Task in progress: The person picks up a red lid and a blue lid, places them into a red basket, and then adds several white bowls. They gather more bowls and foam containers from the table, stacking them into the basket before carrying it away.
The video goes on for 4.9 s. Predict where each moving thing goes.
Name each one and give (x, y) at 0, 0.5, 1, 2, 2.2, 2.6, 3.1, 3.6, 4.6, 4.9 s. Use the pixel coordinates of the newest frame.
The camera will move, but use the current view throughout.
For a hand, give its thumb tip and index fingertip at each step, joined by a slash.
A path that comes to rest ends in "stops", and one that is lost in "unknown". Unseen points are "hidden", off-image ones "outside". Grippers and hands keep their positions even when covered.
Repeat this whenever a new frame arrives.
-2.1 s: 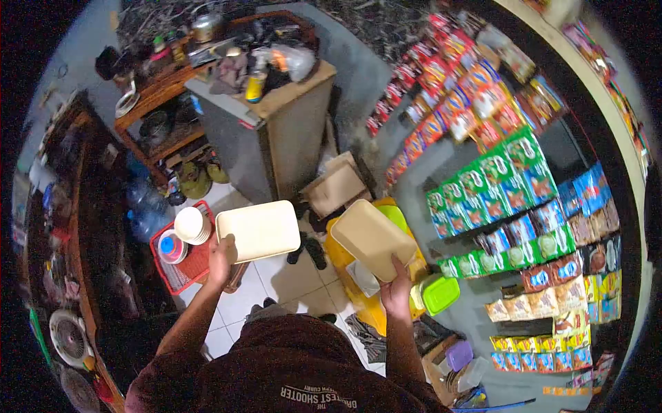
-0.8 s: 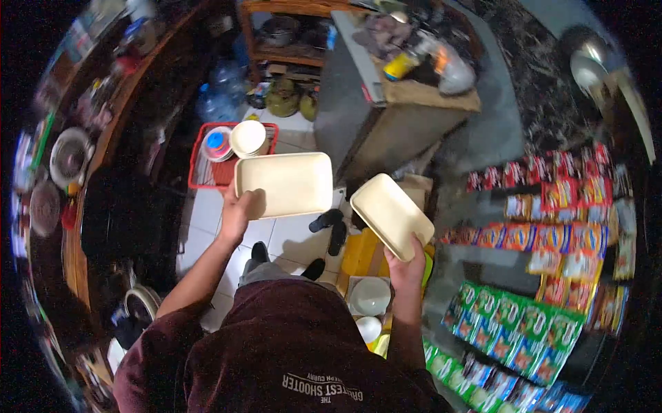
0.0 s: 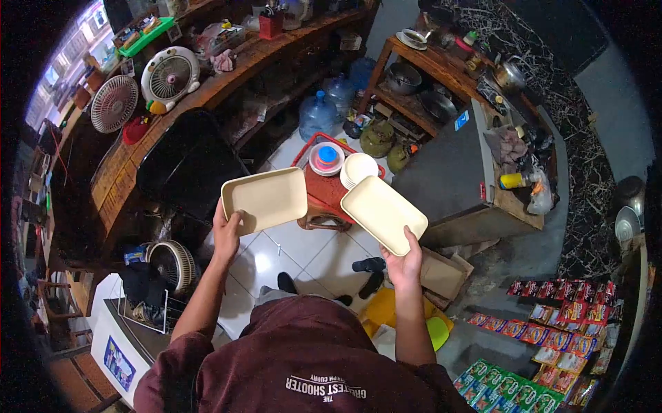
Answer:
cream rectangular tray: (265, 199) (254, 183) (304, 160) (302, 171) (300, 176) (297, 176) (299, 182) stops
cream rectangular tray: (384, 215) (361, 199) (370, 178) (315, 170) (310, 173) (304, 176) (306, 179) stops
left hand: (240, 213)/(237, 195) (231, 198)/(231, 179) (278, 172)/(292, 157) (300, 187)/(311, 179) (298, 187)/(308, 181) (292, 184)/(298, 166) (293, 187)/(299, 173) (292, 192)/(300, 172) (288, 191)/(298, 172) (281, 183)/(291, 165)
right hand: (408, 229)/(400, 221) (383, 209)/(376, 205) (384, 182)/(385, 180) (324, 175)/(323, 168) (318, 179)/(317, 169) (307, 182)/(310, 171) (303, 193)/(310, 179) (304, 199)/(311, 182) (304, 198)/(311, 182) (312, 192)/(322, 180)

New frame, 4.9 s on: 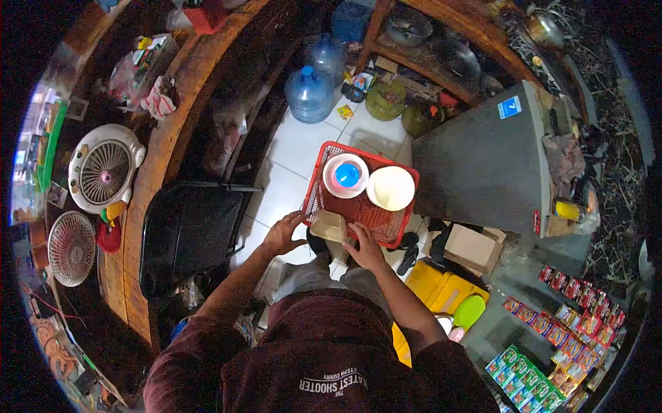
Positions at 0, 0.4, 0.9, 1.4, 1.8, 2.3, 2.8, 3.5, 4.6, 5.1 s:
left hand: (304, 243)/(308, 217) (317, 234)/(316, 209) (385, 274)/(390, 252) (458, 321)/(471, 312) (461, 324)/(474, 321) (437, 372)/(448, 373) (437, 385)/(448, 384) (445, 332)/(445, 326) (435, 320)/(434, 314) (443, 314)/(443, 311)
right hand: (344, 244)/(352, 223) (374, 247)/(383, 230) (440, 282)/(447, 265) (463, 346)/(469, 340) (423, 375)/(425, 372) (383, 401)/(384, 397) (401, 405)/(403, 402) (433, 348)/(432, 345) (424, 339)/(418, 338) (420, 338)/(416, 336)

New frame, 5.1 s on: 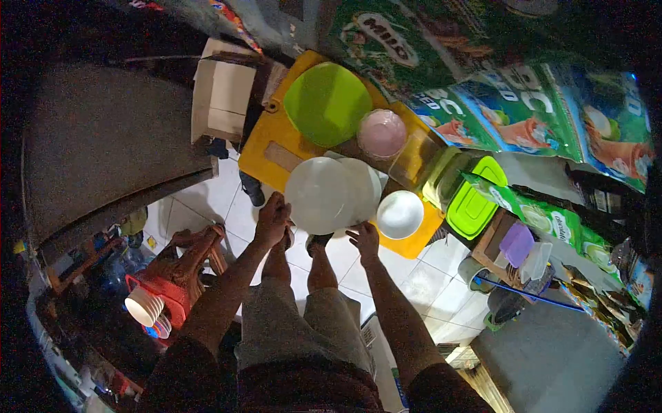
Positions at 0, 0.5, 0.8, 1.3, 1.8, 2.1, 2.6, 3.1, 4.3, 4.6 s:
round white plate: (322, 195) (286, 216) (258, 243) (168, 319) (168, 385) (184, 406) outside (172, 406) (159, 394) (153, 366)
round white plate: (361, 190) (349, 195) (346, 203) (335, 211) (172, 290) (130, 333) (129, 364) (105, 343) (103, 343) (121, 342)
left hand: (290, 207)/(287, 200) (259, 239)/(256, 239) (237, 270)/(231, 268) (174, 337)/(159, 318) (183, 392)/(170, 382) (197, 411)/(187, 403) outside outside/(188, 411) (174, 398)/(167, 399) (167, 370)/(158, 372)
right hand: (360, 221)/(358, 221) (359, 227)/(361, 228) (361, 241)/(370, 232) (371, 258)/(378, 221) (198, 379)/(188, 338) (147, 389)/(140, 368) (136, 399)/(130, 382) (104, 370)/(99, 352) (96, 360)/(95, 351) (110, 352)/(110, 351)

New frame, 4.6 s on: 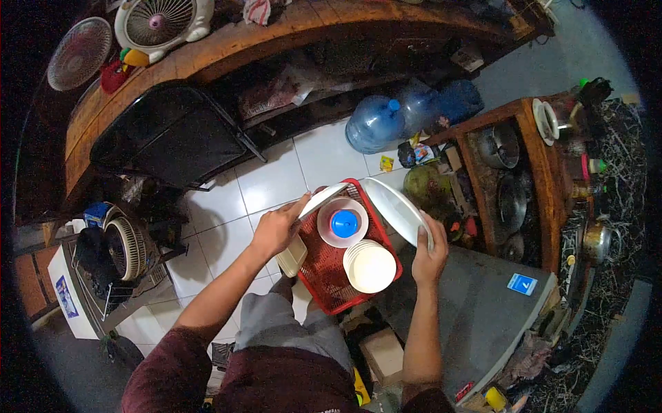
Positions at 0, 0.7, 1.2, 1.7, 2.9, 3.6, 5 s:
round white plate: (323, 199) (334, 207) (331, 213) (324, 213) (328, 208) stops
round white plate: (398, 212) (359, 188) (345, 196) (333, 199) (329, 202) (330, 198) (305, 266)
left hand: (297, 226)/(307, 193) (316, 226)/(327, 199) (320, 224)/(326, 206) (319, 225)/(306, 209) (318, 225)/(320, 199) (310, 218)/(313, 193) (244, 314)/(251, 281)
right hand: (424, 226)/(425, 214) (385, 195)/(375, 181) (376, 196)/(358, 185) (360, 193)/(345, 185) (336, 211)/(342, 188) (354, 205)/(353, 190) (387, 345)/(402, 326)

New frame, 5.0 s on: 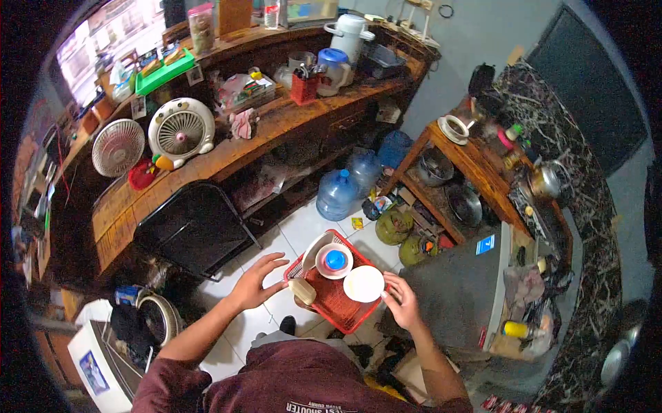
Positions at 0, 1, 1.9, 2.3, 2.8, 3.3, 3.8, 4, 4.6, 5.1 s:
round white plate: hidden outside outside outside outside outside outside outside (406, 386) (406, 381)
round white plate: hidden hidden hidden hidden outside outside outside outside (445, 382) (441, 373)
left hand: (288, 288)/(289, 264) outside outside outside/(363, 410) (354, 407)/(355, 405) (372, 411)/(375, 403) (403, 405)/(409, 400) (404, 404)/(409, 399) (440, 358)/(447, 346) (448, 356)/(448, 351)
right hand: (382, 294)/(385, 279) outside outside outside outside outside outside outside (432, 402)/(434, 397) (428, 392)/(431, 386)

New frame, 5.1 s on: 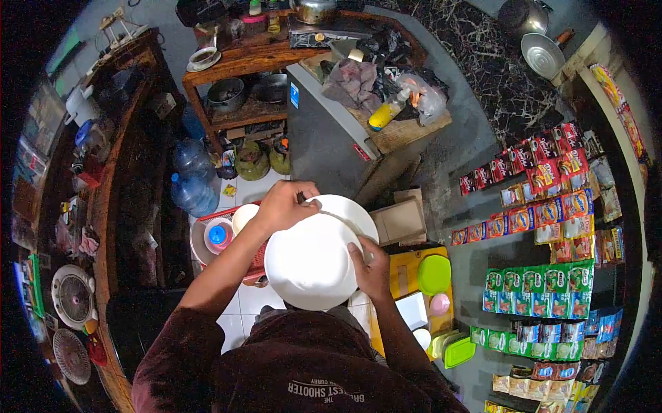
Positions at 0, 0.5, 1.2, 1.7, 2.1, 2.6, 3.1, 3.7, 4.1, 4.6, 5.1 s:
round white plate: (312, 261) (350, 256) (342, 255) (222, 301) (159, 327) (154, 312) (161, 292) (154, 303) (153, 301) (172, 254) (190, 233)
round white plate: (344, 219) (372, 211) (345, 206) (266, 233) (196, 261) (176, 223) (183, 191) (181, 200) (184, 204) (186, 172) (196, 169)
left hand: (318, 204)/(315, 200) (346, 200)/(338, 198) (322, 240)/(297, 231) (201, 320)/(201, 310) (158, 351)/(159, 342) (162, 339)/(162, 335) (171, 319)/(170, 319) (168, 326)/(163, 328) (165, 323)/(159, 324) (180, 276)/(168, 269) (199, 245)/(189, 238)
right hand: (352, 246)/(356, 238) (382, 234)/(384, 226) (366, 224)/(365, 214) (285, 234)/(280, 224) (218, 253)/(208, 243) (194, 208)/(185, 174) (195, 171)/(191, 158) (192, 178)/(187, 167) (193, 184)/(189, 172) (193, 152)/(193, 145) (202, 152)/(202, 147)

